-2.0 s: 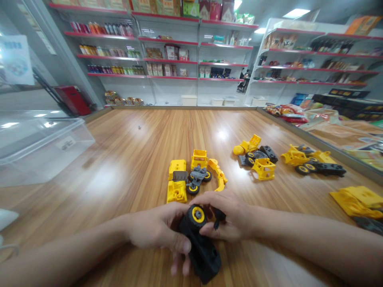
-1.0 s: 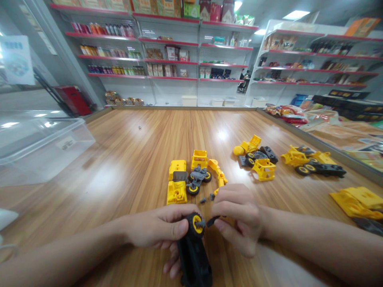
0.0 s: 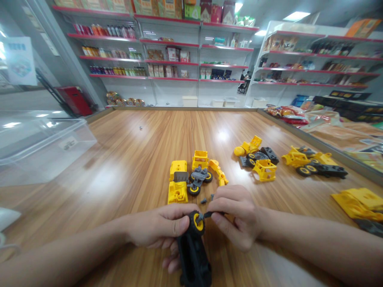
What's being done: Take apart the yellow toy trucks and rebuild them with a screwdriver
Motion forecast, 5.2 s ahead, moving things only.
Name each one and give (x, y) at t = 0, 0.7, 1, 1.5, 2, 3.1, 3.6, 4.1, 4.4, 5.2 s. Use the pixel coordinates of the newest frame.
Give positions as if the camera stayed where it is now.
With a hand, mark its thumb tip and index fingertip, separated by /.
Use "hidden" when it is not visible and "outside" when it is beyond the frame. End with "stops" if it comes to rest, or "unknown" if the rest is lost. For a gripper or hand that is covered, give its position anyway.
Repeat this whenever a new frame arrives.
black toy truck chassis: (193, 255) (186, 235) (182, 233) (187, 233) (185, 235) (185, 237) (185, 237) (185, 237) (185, 237) (183, 226)
black screwdriver: (214, 214) (207, 207) (212, 207) (209, 207) hidden (209, 211) (208, 212) (214, 211) (212, 213) (216, 207)
black wheel with yellow hub: (197, 222) (195, 207) (193, 208) (193, 208) (193, 209) (194, 210) (193, 210) (194, 211) (194, 211) (195, 208)
left hand: (190, 222)/(197, 230) (194, 206)/(195, 219) (195, 207)/(193, 219) (199, 220)/(197, 208) (197, 219)/(198, 213) (197, 222)/(199, 214) (197, 222)/(199, 215) (198, 224)/(198, 215) (197, 225)/(198, 216) (193, 219)/(195, 198)
right hand: (217, 220)/(211, 219) (210, 211)/(203, 207) (208, 212)/(201, 206) (207, 212)/(202, 207) (206, 214)/(205, 212) (206, 217)/(204, 212) (207, 215)/(202, 212) (207, 218)/(203, 211) (207, 217)/(203, 213) (207, 212)/(204, 208)

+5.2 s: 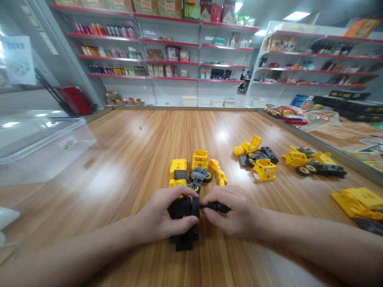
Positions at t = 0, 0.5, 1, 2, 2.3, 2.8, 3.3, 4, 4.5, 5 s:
black toy truck chassis: (183, 226) (182, 224) (181, 233) (199, 225) (194, 227) (190, 220) (193, 216) (187, 205) (194, 215) (191, 217)
black screwdriver: (217, 206) (220, 204) (206, 202) hidden hidden (216, 183) (218, 183) (223, 200) (228, 197) (223, 221)
black wheel with yellow hub: (195, 207) (190, 201) (169, 219) (186, 212) hidden hidden hidden hidden hidden hidden
black wheel with yellow hub: (208, 177) (208, 177) (208, 177) (208, 177) (208, 177) (208, 177) (211, 178) (208, 192) (211, 193) (208, 216)
gray plastic plate: (198, 178) (198, 178) (198, 178) (198, 178) (198, 178) (200, 180) (202, 185) stops
left hand: (193, 218)/(195, 198) (186, 213)/(192, 187) (171, 241)/(174, 219) (189, 227)/(195, 214) (189, 225)/(196, 221) (191, 209)/(192, 216) (194, 201)/(199, 206) (185, 200)/(189, 177) (187, 220)/(190, 204) (188, 225)/(203, 211)
right hand: (208, 211)/(204, 207) (209, 207)/(207, 204) (204, 229)/(191, 223) (206, 201)/(202, 196) (207, 195)/(206, 193) (213, 184)/(209, 179) (211, 183)/(214, 181) (209, 204)/(209, 191) (210, 205)/(211, 192) (208, 235)/(204, 212)

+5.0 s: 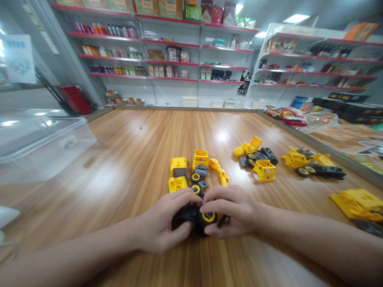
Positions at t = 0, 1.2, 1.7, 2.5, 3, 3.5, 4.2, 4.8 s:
black toy truck chassis: (191, 217) (187, 206) (185, 206) (178, 198) (178, 201) stops
black screwdriver: (223, 221) (216, 199) (228, 195) (207, 198) hidden hidden hidden hidden
black wheel with yellow hub: (208, 216) (205, 205) (204, 205) (197, 202) (195, 207) (197, 210) stops
left hand: (188, 225)/(203, 211) (187, 212)/(196, 199) (184, 214)/(200, 193) (181, 200)/(186, 187) (181, 204)/(190, 192) (182, 204)/(190, 194) (181, 209)/(191, 198) (182, 208)/(191, 197)
right hand: (208, 235)/(205, 212) (223, 201)/(215, 200) (224, 203)/(212, 203) (210, 202)/(204, 199) (208, 208)/(204, 206) (207, 213)/(207, 209) stops

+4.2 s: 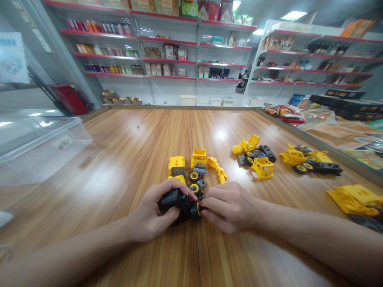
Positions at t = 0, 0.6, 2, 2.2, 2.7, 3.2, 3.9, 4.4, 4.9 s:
black toy truck chassis: (176, 203) (176, 203) (177, 203) (177, 203) (177, 204) (188, 212) (188, 233) (196, 235) (195, 238)
left hand: (179, 208)/(189, 197) (180, 208)/(189, 196) (179, 211)/(191, 197) (178, 210)/(191, 197) (178, 214)/(190, 200) (190, 234)/(205, 222) (176, 226)/(197, 210) (187, 247)/(204, 222) (187, 247)/(202, 229)
right hand: (207, 213)/(206, 210) (207, 212)/(206, 210) (207, 210)/(206, 209) (207, 209)/(205, 208) (207, 209)/(204, 208) (212, 203)/(208, 204) (205, 203)/(202, 195) (202, 200)/(202, 190) (201, 201)/(210, 194)

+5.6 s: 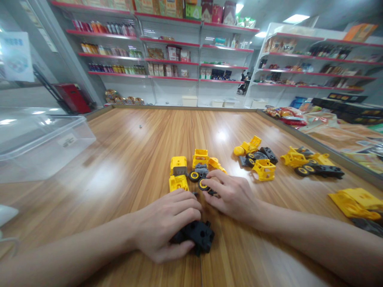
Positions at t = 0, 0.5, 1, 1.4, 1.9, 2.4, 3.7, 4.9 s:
black toy truck chassis: (194, 234) (194, 216) (194, 207) (193, 207) (189, 214) (188, 215) (191, 199) (191, 201)
black screwdriver: (213, 193) (221, 191) (224, 191) (225, 192) (223, 200) (221, 204) (222, 180) (219, 183)
black wheel with yellow hub: hidden hidden (178, 190) hidden hidden hidden (184, 194) (184, 199)
black wheel with yellow hub: (204, 184) (204, 184) (203, 189) (203, 189) (202, 200) (201, 205) (204, 192) (204, 192)
left hand: (191, 245)/(203, 228) (189, 222)/(205, 214) (188, 215)/(201, 207) (189, 213)/(201, 208) (192, 226)/(201, 225) (188, 227)/(197, 203) (191, 207)/(197, 192) (190, 209)/(198, 193)
right hand: (207, 192)/(203, 184) (209, 192)/(204, 182) (209, 193)/(205, 187) (209, 195)/(205, 187) (208, 211)/(203, 197) (207, 218)/(202, 200) (221, 190)/(223, 161) (216, 192)/(217, 174)

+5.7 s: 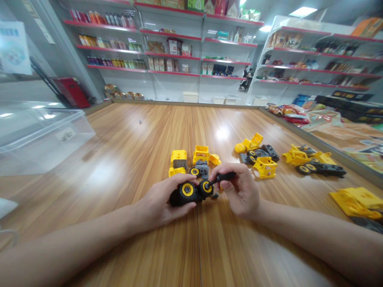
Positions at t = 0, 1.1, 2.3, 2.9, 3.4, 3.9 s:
right hand: (223, 184)/(223, 174) (218, 189)/(218, 174) (220, 188)/(219, 173) (216, 184)/(219, 170) (220, 183)/(220, 159) (224, 182)/(220, 162)

